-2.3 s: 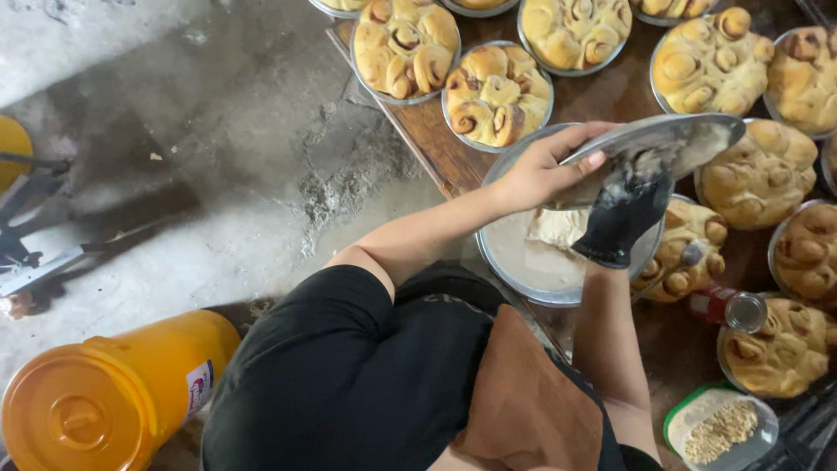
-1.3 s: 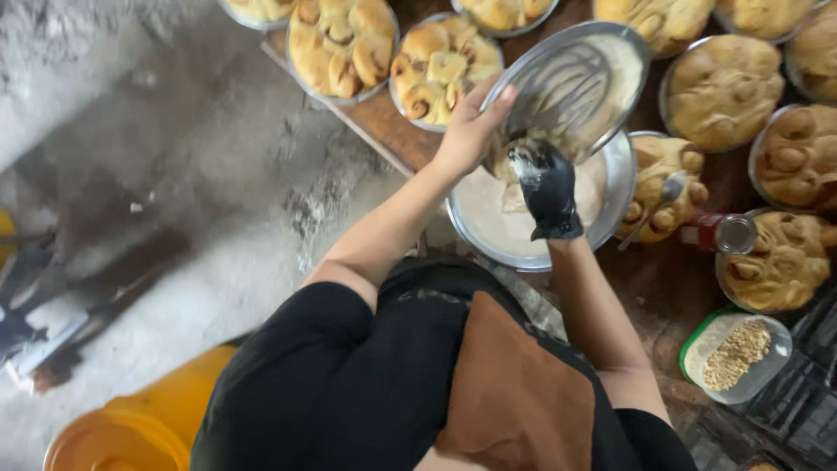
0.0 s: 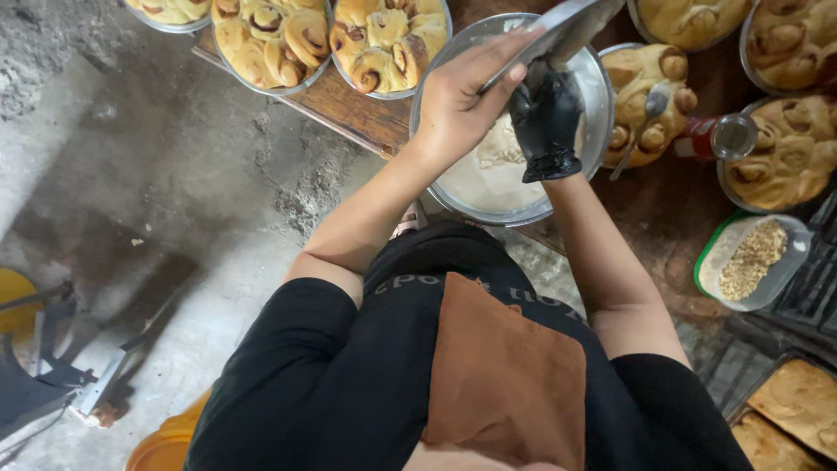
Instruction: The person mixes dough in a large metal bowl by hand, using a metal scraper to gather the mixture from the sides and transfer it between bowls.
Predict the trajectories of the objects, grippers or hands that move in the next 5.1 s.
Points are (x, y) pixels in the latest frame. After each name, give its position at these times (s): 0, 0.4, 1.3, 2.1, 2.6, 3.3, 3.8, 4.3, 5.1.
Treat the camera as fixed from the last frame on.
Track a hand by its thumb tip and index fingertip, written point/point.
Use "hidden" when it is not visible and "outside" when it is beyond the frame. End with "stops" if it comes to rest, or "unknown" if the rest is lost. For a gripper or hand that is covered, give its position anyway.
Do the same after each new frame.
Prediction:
shallow round metal pan: (562, 31) (528, 36) (555, 70) (562, 25) (556, 29) (571, 35) (602, 61) (566, 67) (549, 54)
left hand: (520, 72)/(529, 32) (478, 45)/(480, 10) (541, 87)/(557, 57) (509, 61)/(510, 16) (513, 93)/(514, 37) (526, 90)/(528, 35) (563, 118)/(566, 50) (506, 127)/(511, 72) (511, 131)/(504, 66)
right hand: (519, 82)/(519, 67) (543, 81)/(572, 49) (519, 103)/(502, 93) (525, 99)/(516, 83) (537, 92)/(525, 77) (533, 94)/(520, 75) (551, 81)/(525, 60) (503, 94)/(497, 87) (512, 95)/(504, 78)

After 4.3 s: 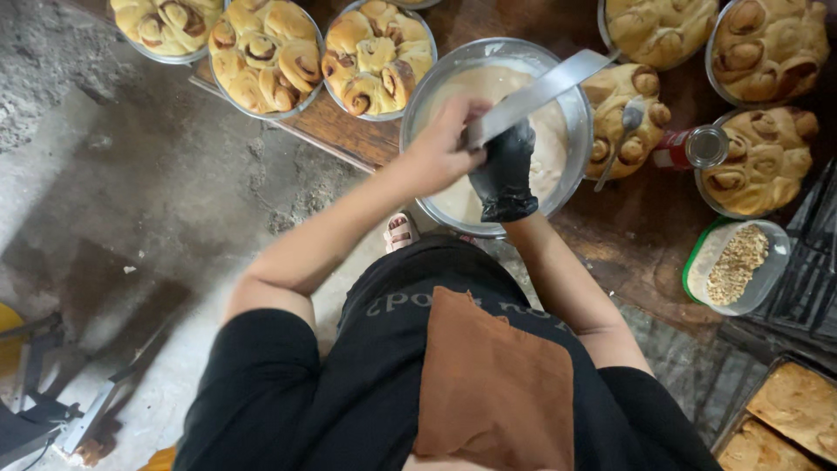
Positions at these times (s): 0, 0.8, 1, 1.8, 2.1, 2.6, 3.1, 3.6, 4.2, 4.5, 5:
shallow round metal pan: (539, 97) (523, 86) (539, 89) (572, 108) (577, 115) (547, 88) (547, 89) (547, 93) (540, 82) (544, 95) (537, 111)
left hand: (488, 150)/(490, 102) (493, 154)/(483, 97) (502, 169)/(497, 105) (534, 164)/(537, 106) (546, 164)/(542, 113) (513, 154)/(510, 102) (506, 179)/(505, 109) (533, 153)/(505, 96) (499, 165)/(495, 98) (503, 184)/(495, 120) (515, 198)/(506, 112)
right hand: (486, 123)/(480, 116) (495, 125)/(488, 110) (513, 121)/(498, 104) (543, 141)/(529, 118) (522, 142)/(509, 128) (493, 136)/(484, 125) (528, 117)/(508, 103) (544, 112)/(517, 88) (519, 107)/(499, 93) (519, 115)/(506, 99) (529, 125)/(518, 109)

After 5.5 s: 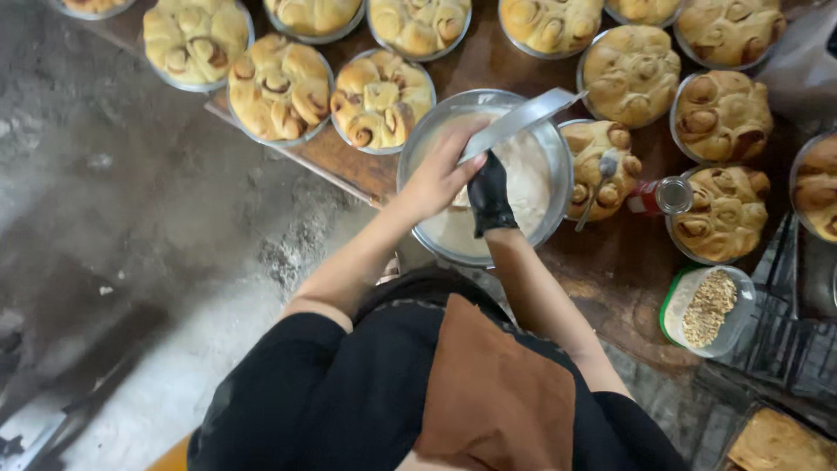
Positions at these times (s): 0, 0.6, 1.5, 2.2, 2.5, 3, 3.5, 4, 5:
shallow round metal pan: (519, 124) (546, 121) (511, 99) (501, 102) (500, 118) (493, 124) (501, 132) (506, 142) (511, 159)
left hand: (483, 158)/(485, 119) (507, 190)/(507, 121) (439, 91)/(471, 100) (444, 115)/(448, 83) (452, 121)/(454, 86) (448, 126)/(452, 102) (444, 123)/(447, 100) (437, 113)/(454, 127) (453, 115)/(478, 113)
right hand: (469, 142)/(463, 132) (507, 147)/(502, 139) (522, 143)/(515, 128) (513, 83)/(513, 73) (475, 110)/(473, 104) (522, 122)/(521, 122) (483, 159)/(478, 162) (505, 139)/(498, 126) (454, 189)/(453, 168)

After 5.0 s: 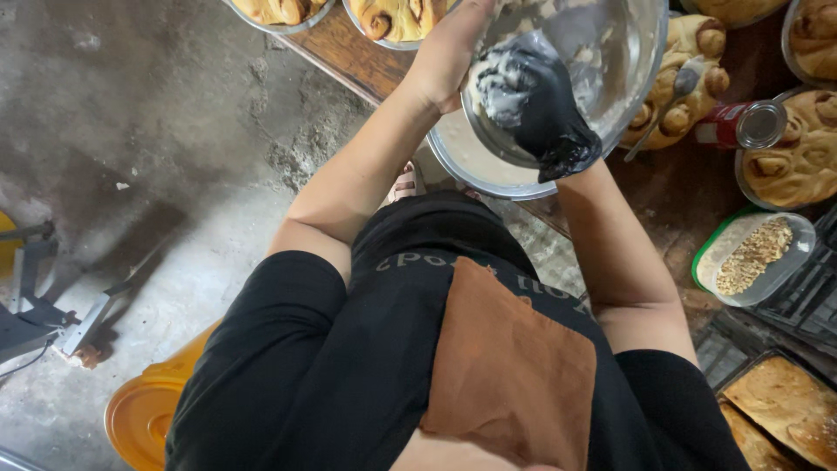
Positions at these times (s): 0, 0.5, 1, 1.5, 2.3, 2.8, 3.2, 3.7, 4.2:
shallow round metal pan: (565, 63) (503, 40) (435, 37) (412, 43) (383, 74) (413, 83) (332, 61) (423, 100) (621, 202)
left hand: outside (443, 20)/(433, 16) (380, 5)/(388, 22) (327, 17)/outside (292, 56)/(307, 34) (341, 65)/(355, 41) (241, 61)/(257, 32) (335, 86)/(363, 70) (584, 185)/(590, 163)
right hand: (485, 104)/(487, 75) (563, 106)/(551, 108) (548, 94)/(548, 69) (563, 115)/(559, 113) (599, 51)/(589, 44) (524, 43)/(512, 33) (567, 96)/(564, 91) (618, 112)/(605, 113) (644, 47)/(638, 52)

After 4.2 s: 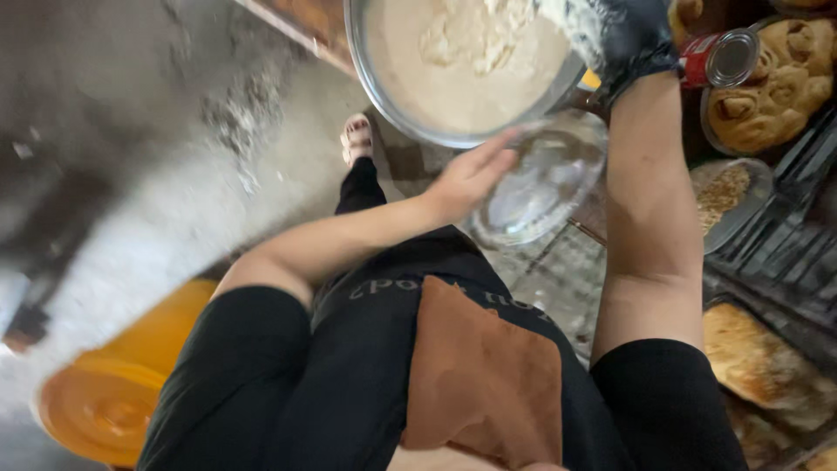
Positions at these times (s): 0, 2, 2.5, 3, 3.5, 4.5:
shallow round metal pan: (539, 178) (599, 155) (599, 155) (599, 155) (599, 155) (612, 139)
right hand: (569, 1)/(564, 6) (575, 50)/(552, 42) (568, 51)/(543, 49) (571, 58)/(549, 51) (559, 70)/(553, 55) (611, 135)/(603, 125)

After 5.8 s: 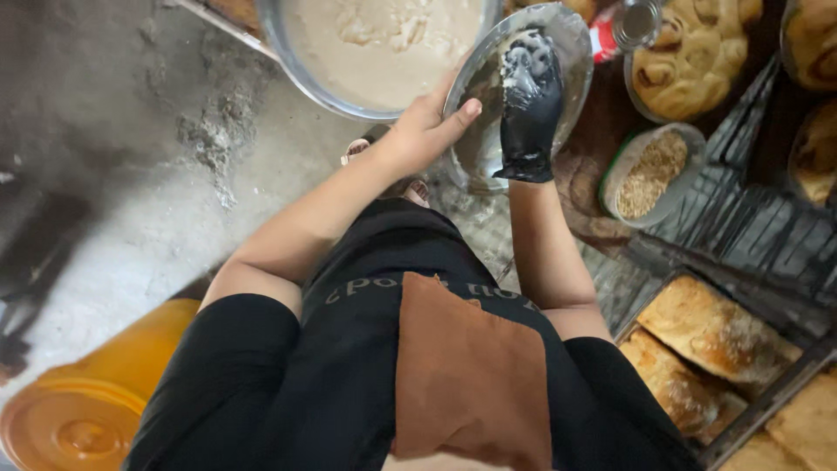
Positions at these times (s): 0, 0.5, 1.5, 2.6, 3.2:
shallow round metal pan: (518, 99) (237, 43) outside outside outside
metal spoon: (541, 39) (541, 39) (541, 39) (541, 39) (507, 18)
left hand: (474, 107)/(471, 57) (277, 7)/outside outside outside outside
right hand: (519, 60)/(520, 42) (348, 26)/outside (424, 138)/(423, 114) (503, 62)/(496, 47) (494, 71)/(505, 76)

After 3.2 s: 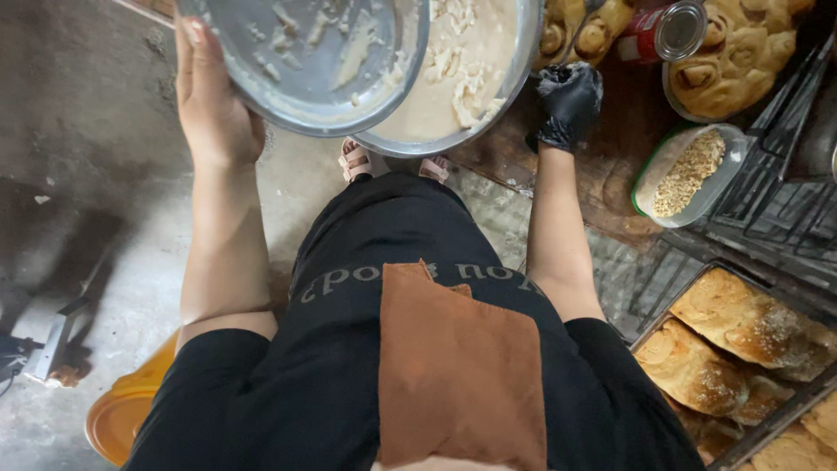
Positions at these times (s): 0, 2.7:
right hand: (548, 75)/(561, 80) (414, 59)/(424, 63)

